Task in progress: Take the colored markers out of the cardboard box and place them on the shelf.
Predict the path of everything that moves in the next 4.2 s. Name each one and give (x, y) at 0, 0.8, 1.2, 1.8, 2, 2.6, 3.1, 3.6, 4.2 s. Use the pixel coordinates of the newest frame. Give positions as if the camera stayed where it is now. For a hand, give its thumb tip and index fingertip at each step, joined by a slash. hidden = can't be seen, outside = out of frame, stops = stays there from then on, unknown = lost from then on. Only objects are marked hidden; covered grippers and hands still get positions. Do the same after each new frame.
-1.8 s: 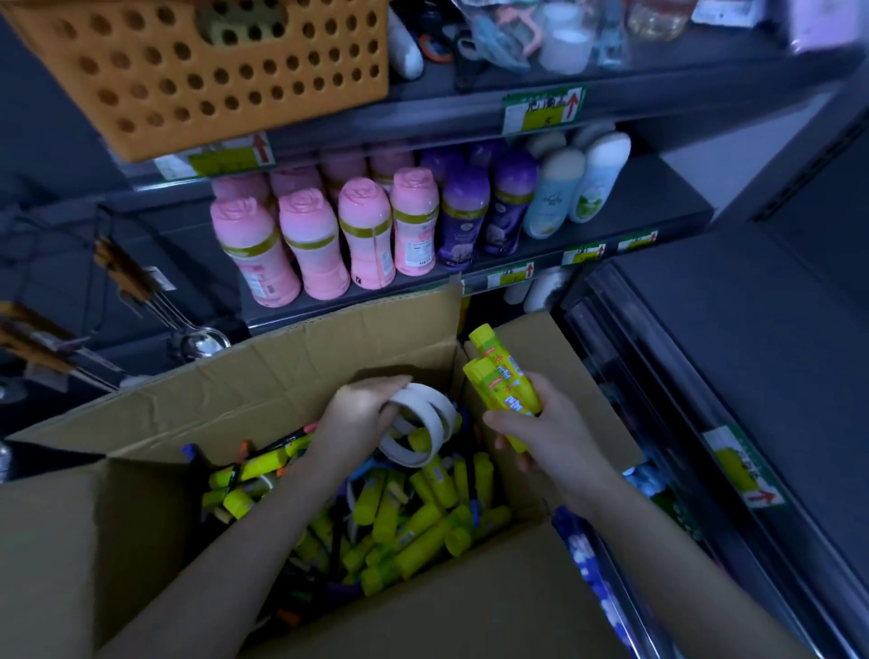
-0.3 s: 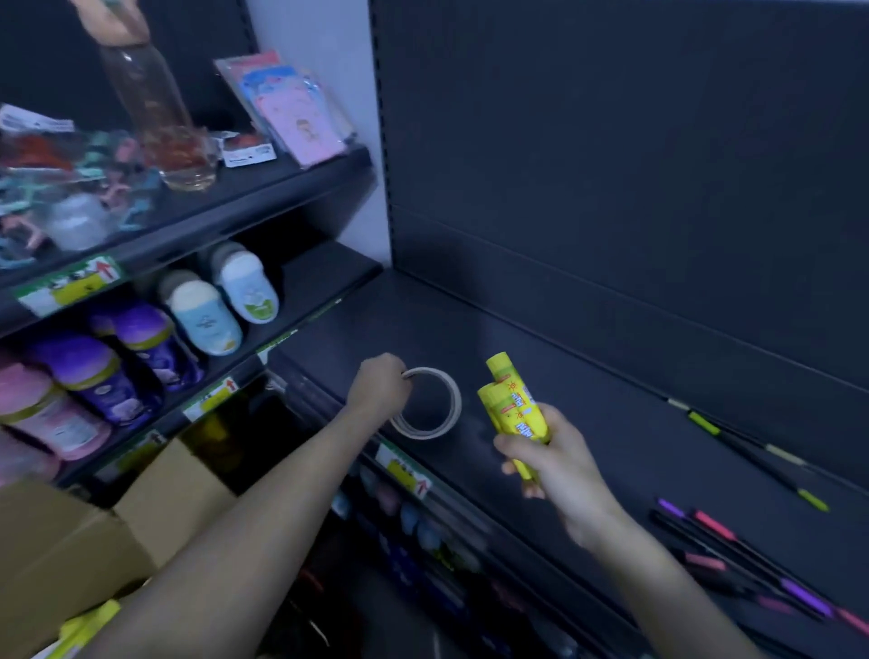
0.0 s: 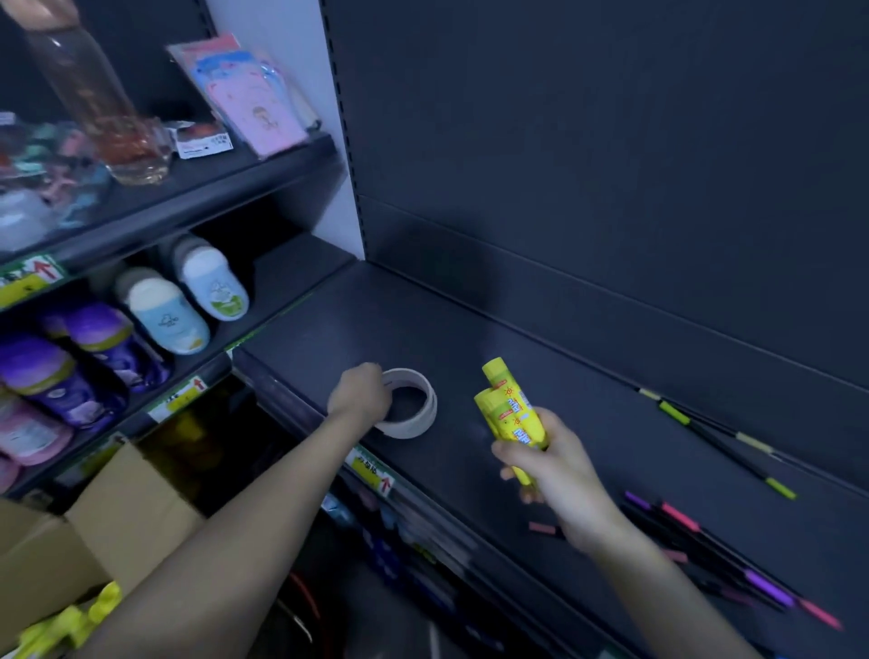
bunch of yellow glue sticks: (511, 413) (636, 620) outside outside outside outside outside outside outside
left hand: (376, 383)/(378, 394) (474, 499)/(466, 445) outside/(626, 590) outside outside outside outside outside outside
right hand: (492, 445)/(500, 420) (584, 616)/(601, 579) outside outside outside outside outside outside outside

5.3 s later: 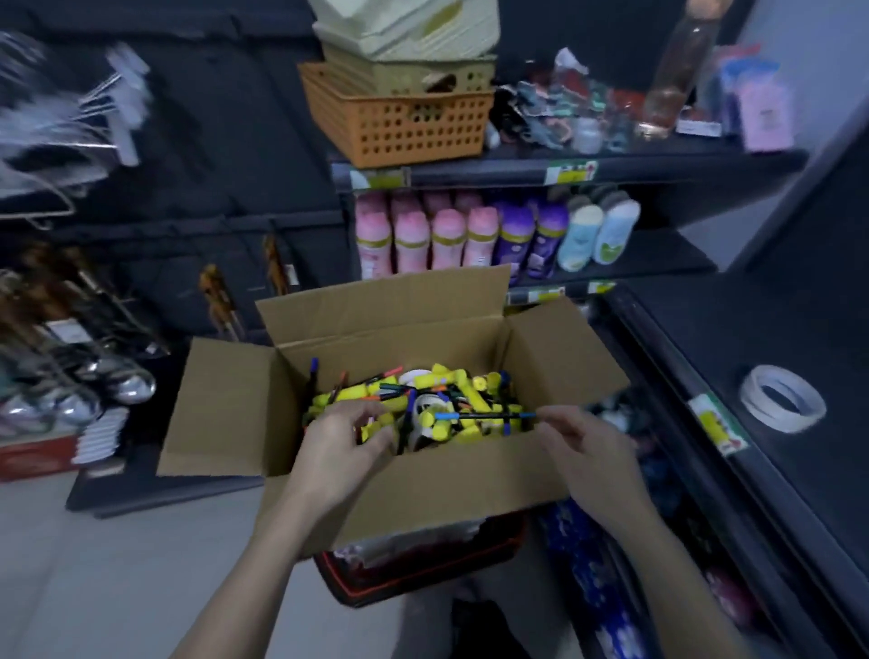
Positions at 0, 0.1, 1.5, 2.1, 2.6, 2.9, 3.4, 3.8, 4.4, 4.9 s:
bunch of yellow glue sticks: hidden hidden (426, 374) (450, 354) (445, 440) (444, 445) (462, 381) (475, 385) (478, 382) (493, 380)
pair of yellow glue sticks: hidden hidden hidden hidden hidden (381, 430) (379, 440) (386, 390) (393, 392) (398, 364)
left hand: (388, 421)/(386, 404) (375, 408)/(372, 401) (370, 416)/(363, 398) (383, 423)/(388, 412) (371, 437)/(375, 436) (368, 443)/(348, 441) (380, 441)/(360, 436) (383, 393)/(377, 388) (388, 403)/(377, 394) (402, 382)/(392, 379)
right hand: (542, 427)/(531, 416) (514, 400)/(505, 392) (414, 392)/(420, 385) (442, 369)/(437, 367) (457, 442)/(442, 441) (464, 442)/(446, 448) (447, 382)/(445, 370) (463, 360)/(459, 361) (467, 356)/(463, 356) (486, 352)/(488, 349)

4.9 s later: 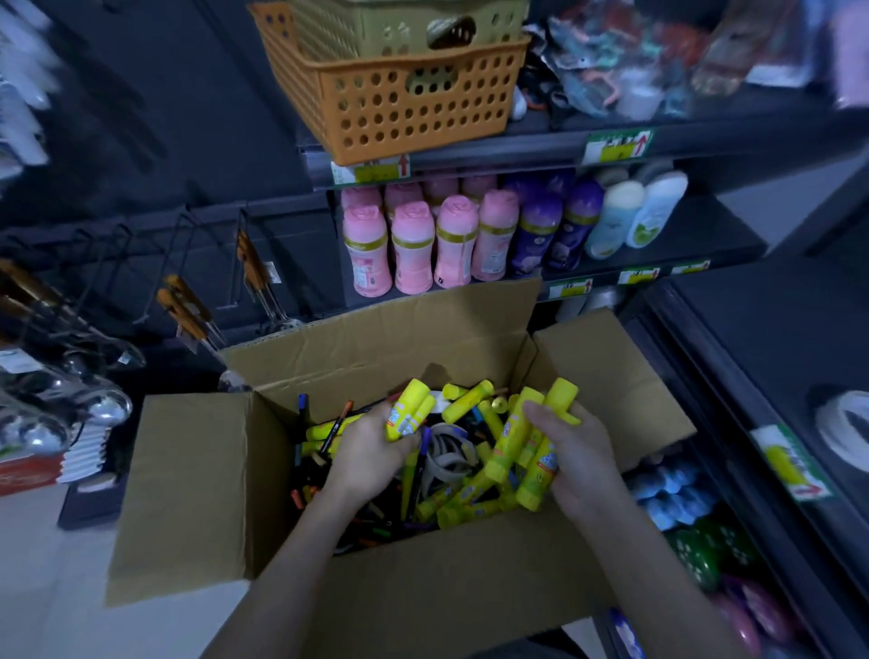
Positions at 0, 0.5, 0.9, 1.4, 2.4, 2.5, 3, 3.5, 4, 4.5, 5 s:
bunch of yellow glue sticks: (532, 442) (793, 582) outside hidden hidden hidden hidden hidden hidden hidden hidden
pair of yellow glue sticks: (409, 409) (570, 429) outside outside hidden hidden hidden hidden hidden hidden hidden
left hand: (414, 433)/(401, 429) (571, 455)/(553, 449) outside outside outside outside unknown
right hand: (521, 402)/(523, 398) (745, 499)/(734, 488) outside unknown

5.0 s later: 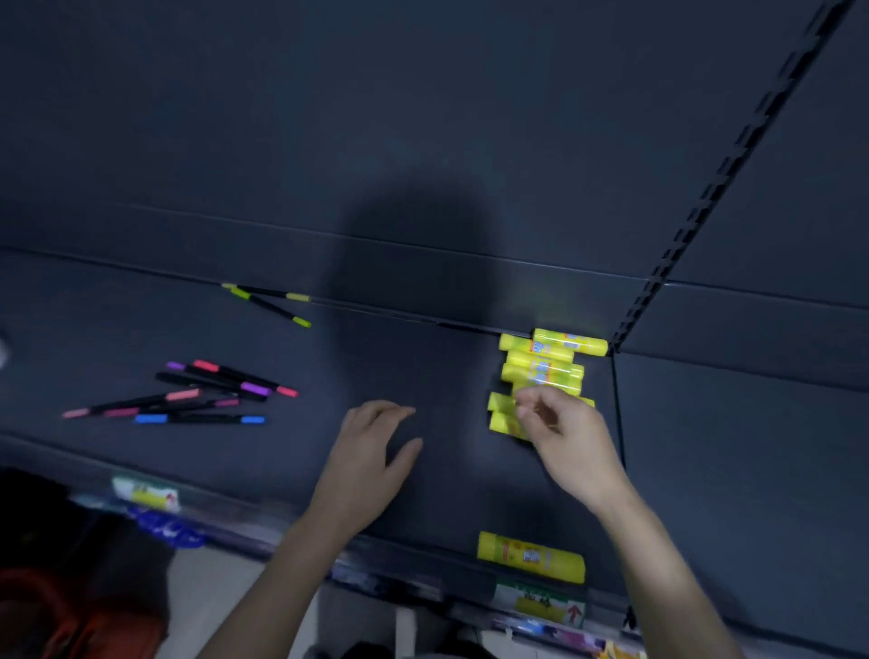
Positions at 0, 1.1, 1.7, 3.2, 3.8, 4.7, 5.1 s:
left hand: (418, 440)/(412, 410) outside outside outside outside outside outside
right hand: (520, 410)/(510, 407) outside outside outside outside outside outside

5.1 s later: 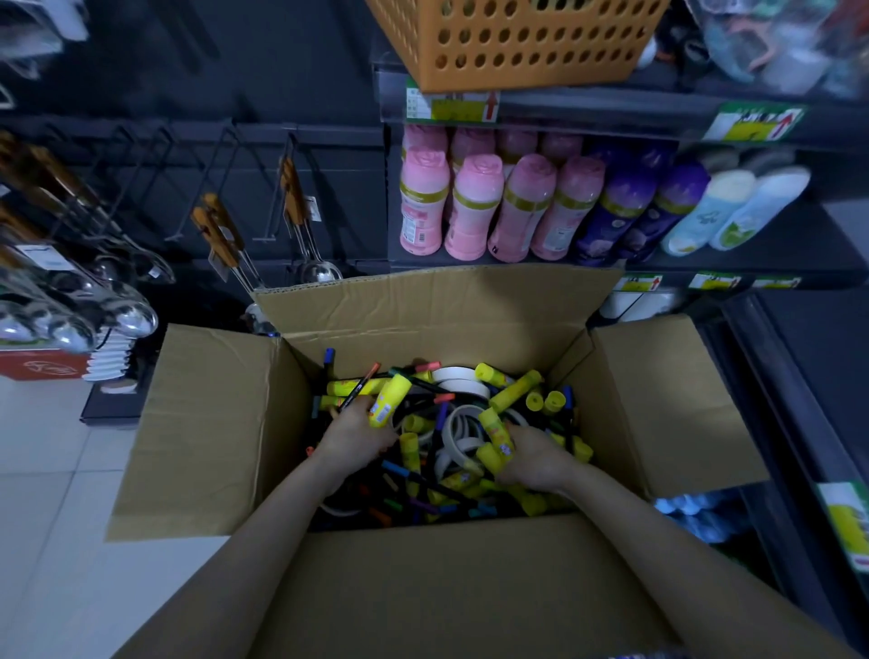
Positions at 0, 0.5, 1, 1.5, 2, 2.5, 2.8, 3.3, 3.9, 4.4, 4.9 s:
bunch of yellow glue sticks: (388, 404) (394, 402) (421, 414) (419, 396) (408, 392) (432, 406) (439, 396) (521, 408) outside outside outside
bunch of yellow glue sticks: (496, 442) (490, 384) (478, 393) (525, 395) (500, 434) (497, 428) (533, 439) (722, 546) outside hidden hidden
left hand: (395, 434)/(388, 416) (391, 429)/(382, 419) (407, 436)/(401, 421) (438, 428)/(419, 415) (429, 384)/(421, 377) (459, 405)/(455, 394) (462, 391)/(447, 384) (578, 425)/(557, 426) outside outside unknown
right hand: (494, 478)/(506, 461) (511, 391)/(510, 383) (490, 395)/(484, 374) (513, 374)/(507, 372) (473, 435)/(476, 425) (470, 420)/(471, 405) (508, 427)/(513, 414) (689, 519)/(705, 512) outside unknown

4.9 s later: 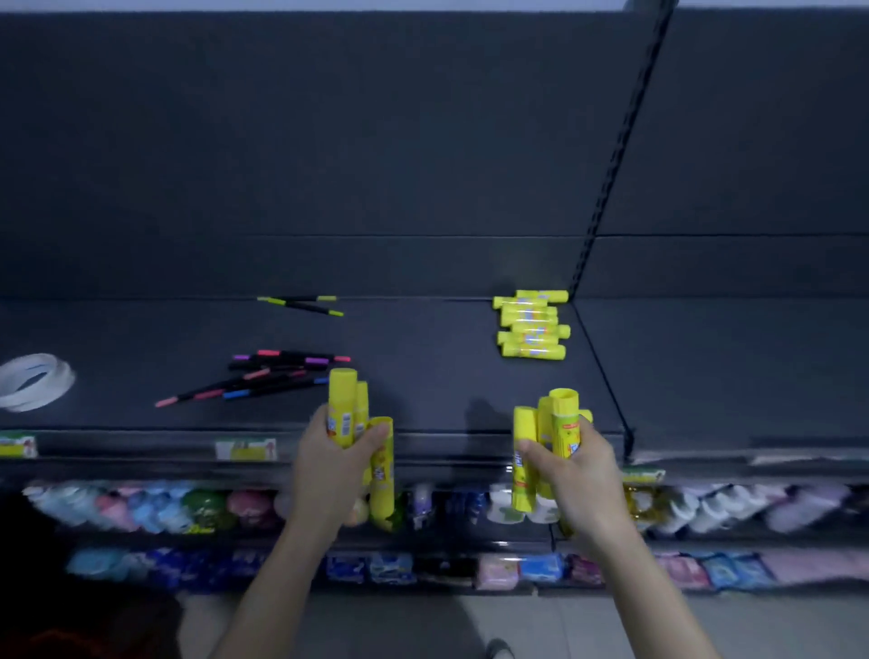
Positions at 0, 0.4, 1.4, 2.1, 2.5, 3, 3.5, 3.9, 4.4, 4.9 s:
bunch of yellow glue sticks: (360, 435) (474, 370) (548, 377) (526, 380) stops
bunch of yellow glue sticks: (546, 446) (626, 371) (647, 343) (592, 317) (504, 274) (447, 291) (444, 298) (446, 300) (448, 288) (455, 299)
left hand: (383, 424)/(366, 428) (494, 360)/(485, 353) (568, 371)/(548, 339) (505, 356)/(500, 328) (442, 331)/(439, 316) (406, 326)/(402, 316) (403, 323)/(400, 313) (397, 323)/(395, 313) (388, 328)/(383, 316) (311, 445)/(298, 433)
right hand: (520, 442)/(533, 440) (594, 375)/(603, 364) (621, 347)/(631, 343) (570, 330)/(578, 319) (492, 289)/(500, 280) (468, 300)/(456, 289) (450, 321)/(446, 286) (451, 324)/(455, 285) (442, 308)/(447, 297) (389, 386)/(380, 372)

